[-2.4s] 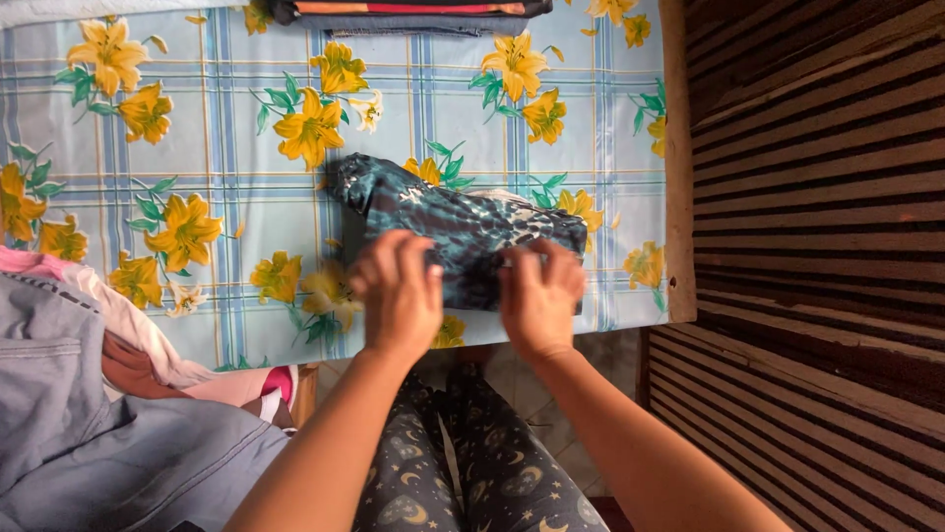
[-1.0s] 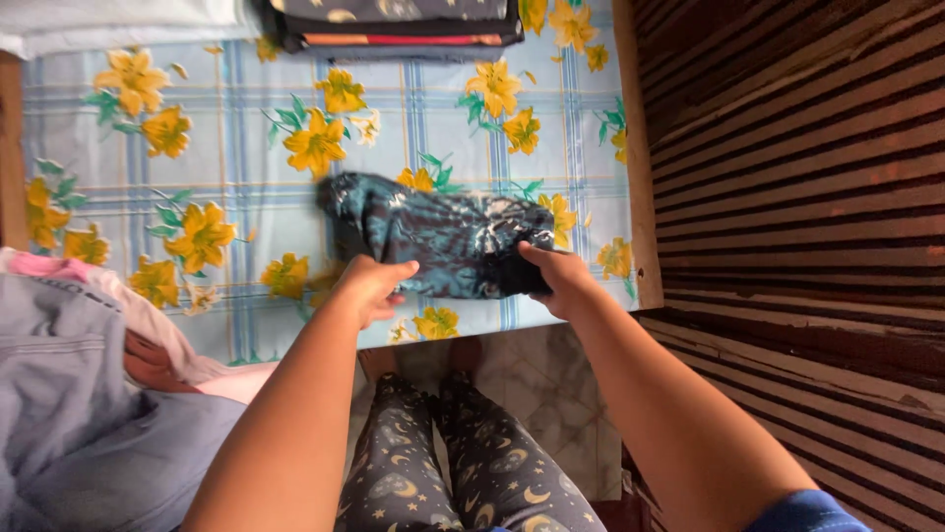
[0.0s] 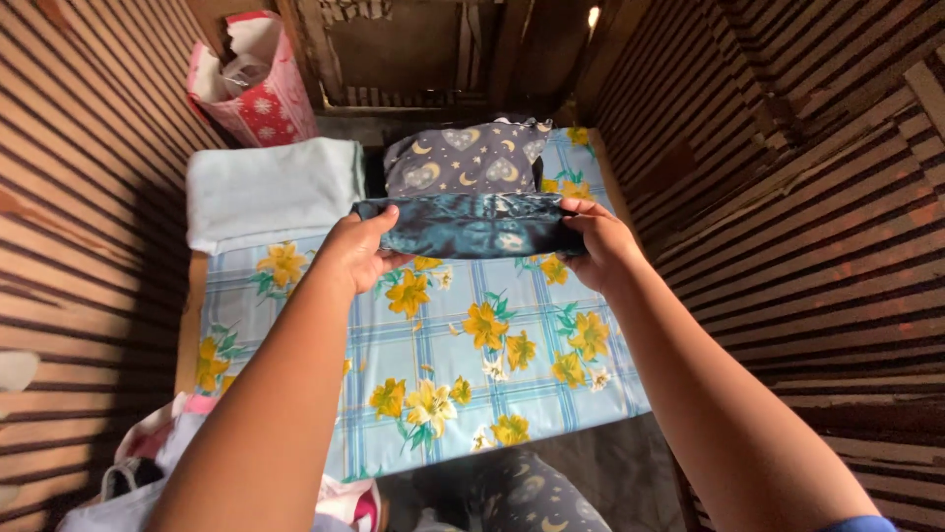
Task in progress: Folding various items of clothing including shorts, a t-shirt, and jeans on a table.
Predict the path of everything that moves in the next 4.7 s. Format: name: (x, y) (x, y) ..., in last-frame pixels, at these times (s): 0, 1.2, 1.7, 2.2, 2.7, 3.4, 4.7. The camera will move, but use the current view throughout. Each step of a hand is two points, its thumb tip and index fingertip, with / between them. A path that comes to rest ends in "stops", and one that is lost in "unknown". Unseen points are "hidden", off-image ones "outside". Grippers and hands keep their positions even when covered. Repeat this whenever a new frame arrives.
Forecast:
teal and black tie-dye garment: (470, 225) (462, 106) (453, 144) (457, 136) (451, 134) (455, 124) (455, 124)
left hand: (397, 210)/(398, 212) (407, 114)/(401, 102) (399, 166)/(392, 165) (408, 166)/(399, 158) (407, 167)/(381, 157) (454, 145)/(439, 79) (402, 236)/(394, 210)
right hand: (568, 218)/(567, 204) (544, 122)/(539, 93) (528, 163)/(526, 142) (547, 146)/(538, 130) (534, 134)/(533, 114) (460, 130)/(477, 80) (473, 206)/(470, 163)

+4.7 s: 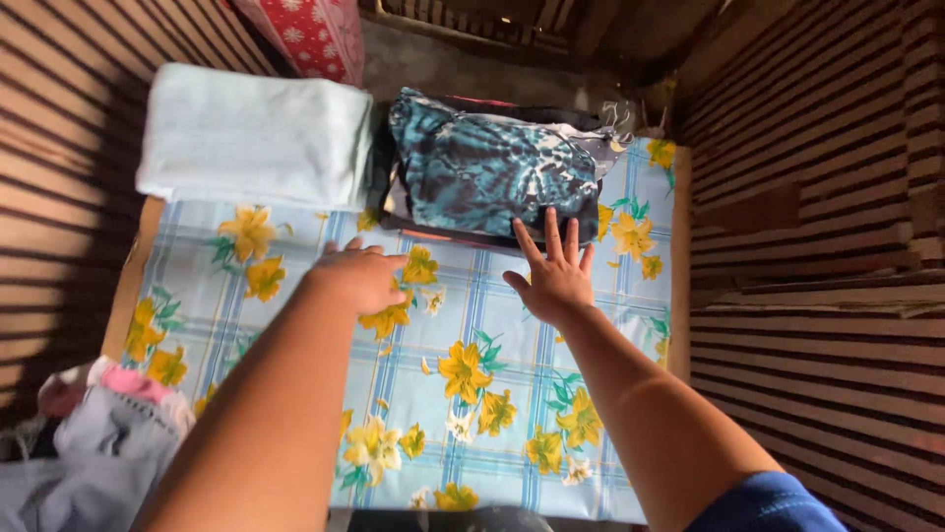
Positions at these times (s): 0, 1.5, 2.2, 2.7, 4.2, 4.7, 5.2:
blue denim jeans: (96, 465) (96, 465) (127, 494) (149, 490) (480, 304) (495, 331) (494, 304)
left hand: (403, 299)/(405, 255) outside outside outside (259, 445)/(249, 424) (404, 410)/(391, 355) (554, 513)/(522, 421)
right hand: (504, 277)/(516, 220) outside outside outside outside outside (609, 447)/(567, 431)

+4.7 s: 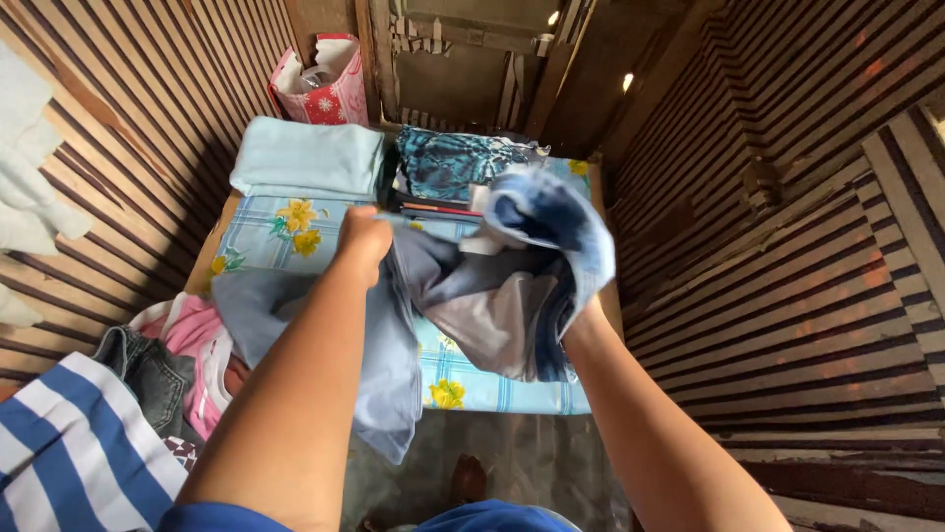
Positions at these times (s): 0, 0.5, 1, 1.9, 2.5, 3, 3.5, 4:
blue denim jeans: (450, 288) (449, 272) (417, 289) (433, 286) (427, 291) (410, 284) stops
left hand: (380, 227)/(373, 202) (479, 294)/(458, 257) (457, 295)/(456, 279) (356, 249)/(357, 233) (419, 270)/(397, 240) (455, 291)/(466, 269) (473, 319)/(490, 308) (440, 282)/(441, 287)
right hand: (556, 209)/(537, 204) (509, 250)/(483, 243) (473, 283)/(510, 249) (549, 308)/(541, 304) (520, 277)/(513, 278) (502, 285)/(501, 284) (480, 286)/(477, 292) (500, 257)/(473, 263)

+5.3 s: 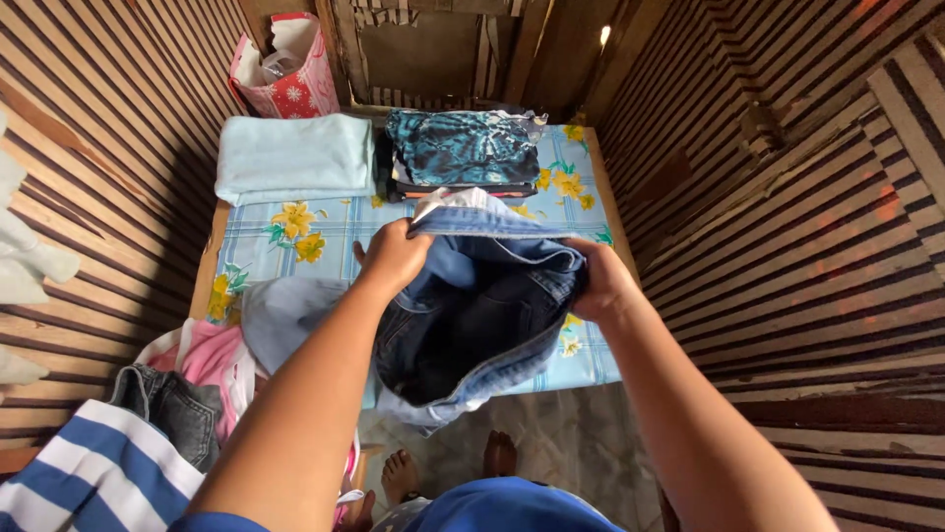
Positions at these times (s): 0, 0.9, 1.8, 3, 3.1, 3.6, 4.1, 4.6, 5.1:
blue denim jeans: (465, 303) (479, 290) (432, 291) (483, 261) (485, 260) (455, 287) (456, 294) (502, 293) (468, 293)
left hand: (433, 228)/(428, 237) (450, 258)/(436, 248) (408, 172)/(403, 186) (399, 267)/(409, 257) (382, 238)/(407, 227) (415, 233)/(449, 232) (404, 201)/(400, 191) (435, 261)/(431, 242) (367, 225)/(372, 224)
right hand: (560, 240)/(544, 243) (581, 205)/(540, 206) (556, 204)/(558, 204) (571, 224)/(538, 204) (586, 234)/(557, 210) (504, 256)/(533, 226) (522, 242)/(493, 244) (583, 242)/(557, 225) (582, 241)/(555, 244)

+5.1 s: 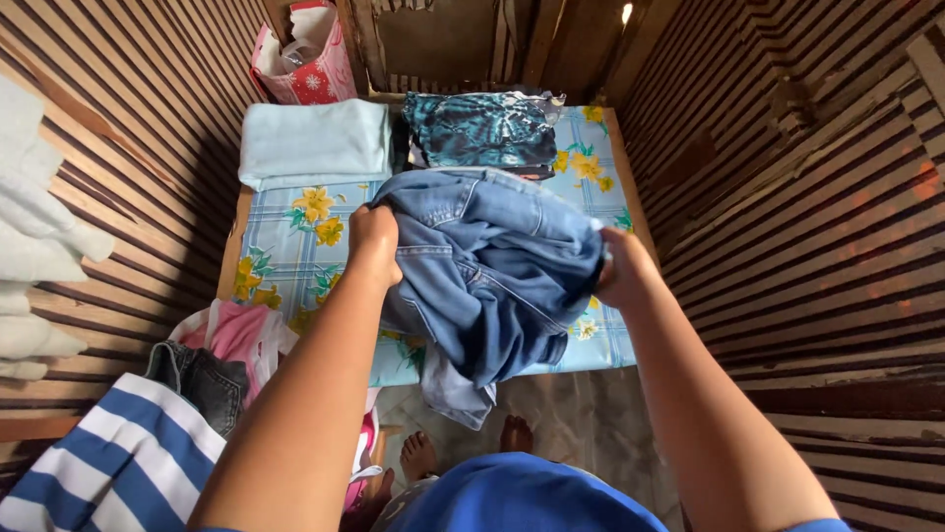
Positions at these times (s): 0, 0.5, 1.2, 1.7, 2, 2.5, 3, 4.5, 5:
blue denim jeans: (484, 273) (467, 279) (522, 185) (481, 230) (466, 277) (458, 286) (477, 297) (487, 283) (491, 282)
left hand: (385, 205)/(390, 205) (416, 196)/(431, 201) (473, 227)/(438, 237) (357, 200)/(345, 189) (393, 274)/(370, 250) (436, 287)/(431, 233) (475, 268)/(471, 261) (458, 184)/(457, 198) (528, 254)/(497, 251)
right hand: (600, 221)/(573, 225) (504, 246)/(513, 230) (582, 186)/(555, 157) (639, 247)/(631, 244) (555, 263)/(540, 268) (522, 259)/(485, 277) (535, 253)/(504, 276) (562, 255)/(575, 230) (563, 245)/(545, 239)

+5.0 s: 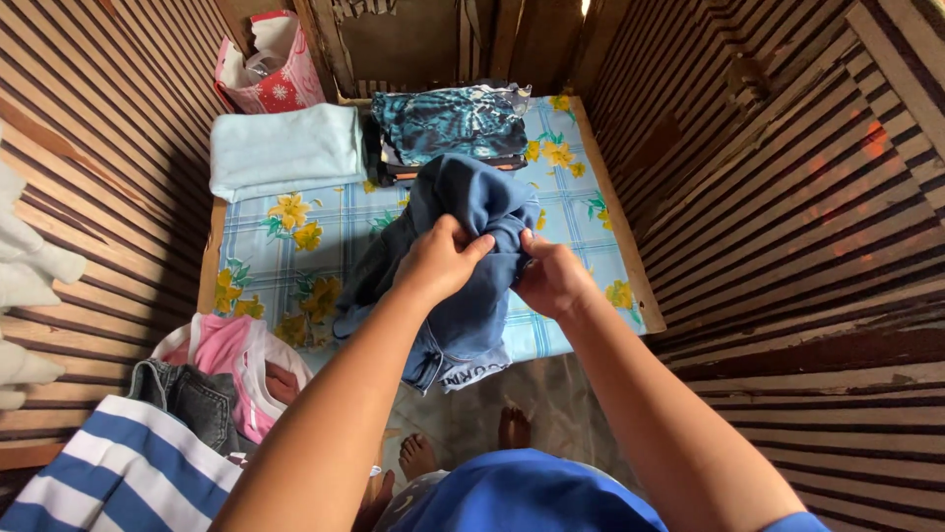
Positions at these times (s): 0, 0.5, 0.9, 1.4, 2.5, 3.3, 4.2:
blue denim jeans: (458, 273) (465, 271) (469, 266) (463, 278) (440, 255) (435, 281) (436, 283)
left hand: (491, 242)/(461, 242) (470, 193)/(449, 210) (459, 154)/(447, 144) (461, 157)/(461, 156) (409, 146)/(409, 166) (387, 220)/(389, 222) (430, 238)/(432, 235)
right hand: (526, 230)/(507, 226) (525, 219)/(530, 211) (519, 213)/(533, 203) (493, 216)/(503, 188) (501, 208)/(517, 210) (521, 260)/(521, 258) (482, 236)/(489, 228)

